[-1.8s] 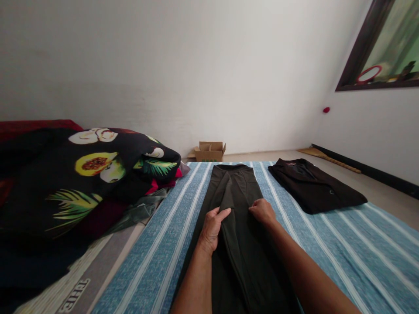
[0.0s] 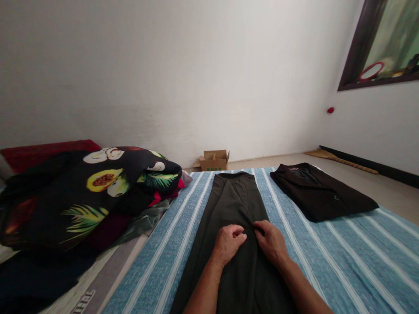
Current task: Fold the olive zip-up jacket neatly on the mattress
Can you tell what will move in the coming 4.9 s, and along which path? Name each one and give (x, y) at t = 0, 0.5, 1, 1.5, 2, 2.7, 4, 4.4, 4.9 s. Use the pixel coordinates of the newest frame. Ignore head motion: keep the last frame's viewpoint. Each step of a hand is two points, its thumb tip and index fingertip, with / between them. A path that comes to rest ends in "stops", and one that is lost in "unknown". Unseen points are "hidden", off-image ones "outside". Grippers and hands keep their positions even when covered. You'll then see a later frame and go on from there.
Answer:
left hand: (245, 236)/(245, 231) (244, 235)/(245, 231) (243, 235)/(245, 231) (242, 236)/(245, 233) (242, 235)/(246, 233) (244, 233)/(248, 232) (264, 250)/(254, 240) (259, 244)/(255, 239) (255, 238)/(255, 235)

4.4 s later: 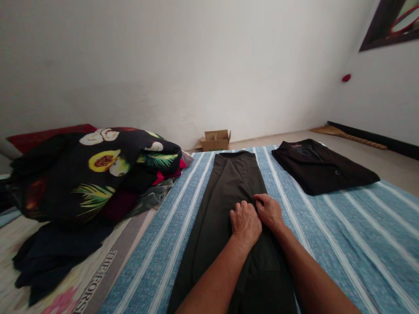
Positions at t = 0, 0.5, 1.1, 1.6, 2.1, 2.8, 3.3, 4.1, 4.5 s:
olive zip-up jacket: (234, 212) (234, 211) (235, 208) (235, 203) (236, 202) (236, 201) (231, 203) stops
left hand: (255, 215)/(252, 211) (252, 210)/(252, 207) (252, 205)/(250, 205) (241, 181)/(240, 175) (240, 182)/(244, 176) (224, 188)/(222, 186) (210, 188)/(209, 189) (209, 189)/(209, 186) (208, 189)/(208, 186)
right hand: (258, 200)/(252, 197) (257, 200)/(251, 198) (254, 197)/(251, 197) (252, 201)/(252, 204) (250, 200)/(252, 206) (251, 194)/(249, 198) (238, 204)/(239, 207) (228, 201)/(221, 202) (221, 197)/(222, 198)

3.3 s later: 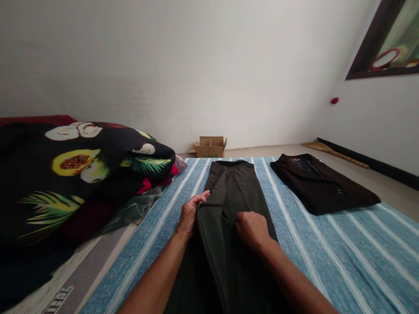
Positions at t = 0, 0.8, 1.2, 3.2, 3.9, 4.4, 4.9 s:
olive zip-up jacket: (230, 222) (230, 223) (230, 224) (230, 225) (248, 227) (251, 228) (251, 225)
left hand: (208, 203)/(206, 204) (206, 204)/(206, 199) (205, 203)/(205, 199) (205, 201)/(205, 199) (244, 220)/(243, 198) (239, 214)/(229, 201) (245, 199)/(238, 189)
right hand: (239, 223)/(239, 226) (227, 219)/(218, 219) (219, 213)/(220, 213) (258, 198)/(257, 198) (310, 208)/(314, 205) (317, 200)/(323, 199) (326, 194)/(328, 192)

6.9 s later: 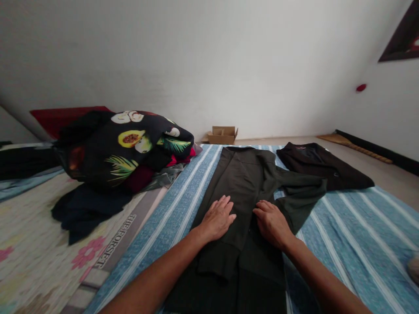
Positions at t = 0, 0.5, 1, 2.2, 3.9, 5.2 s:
olive zip-up jacket: (250, 208) (251, 211) (248, 213) (245, 212) (232, 183) (240, 181)
left hand: (235, 216)/(234, 204) (239, 224)/(234, 206) (246, 246)/(247, 231) (239, 266)/(239, 258) unknown
right hand: (260, 215)/(253, 216) (266, 209)/(258, 207) (265, 207)/(259, 204) (247, 211)/(239, 206) (230, 172)/(229, 175) (241, 191)/(243, 183)

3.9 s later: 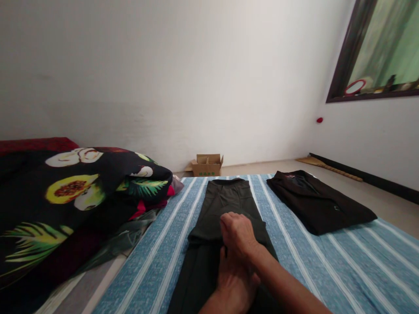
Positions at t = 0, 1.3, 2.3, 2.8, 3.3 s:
olive zip-up jacket: (228, 240) (237, 231) (230, 239) (233, 246) (232, 250)
right hand: (224, 222)/(223, 225) (241, 248)/(241, 234) (244, 247)/(242, 237) (254, 224)/(257, 218) (254, 225)/(253, 225)

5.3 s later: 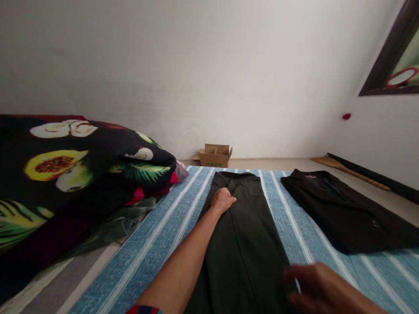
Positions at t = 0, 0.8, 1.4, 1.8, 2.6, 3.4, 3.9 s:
olive zip-up jacket: (241, 237) (245, 238) (247, 239) (247, 241) (247, 247) (250, 303) (243, 301)
left hand: (233, 200)/(230, 198) (239, 205)/(233, 203) (238, 206)/(233, 204) (238, 206)/(233, 203) (235, 212)/(227, 206) (232, 242)/(221, 233) (223, 233)/(218, 229)
right hand: (288, 282)/(286, 279) (240, 184)/(243, 187) (241, 179)/(242, 177) (239, 178)/(241, 176) (247, 182)/(246, 180) outside outside

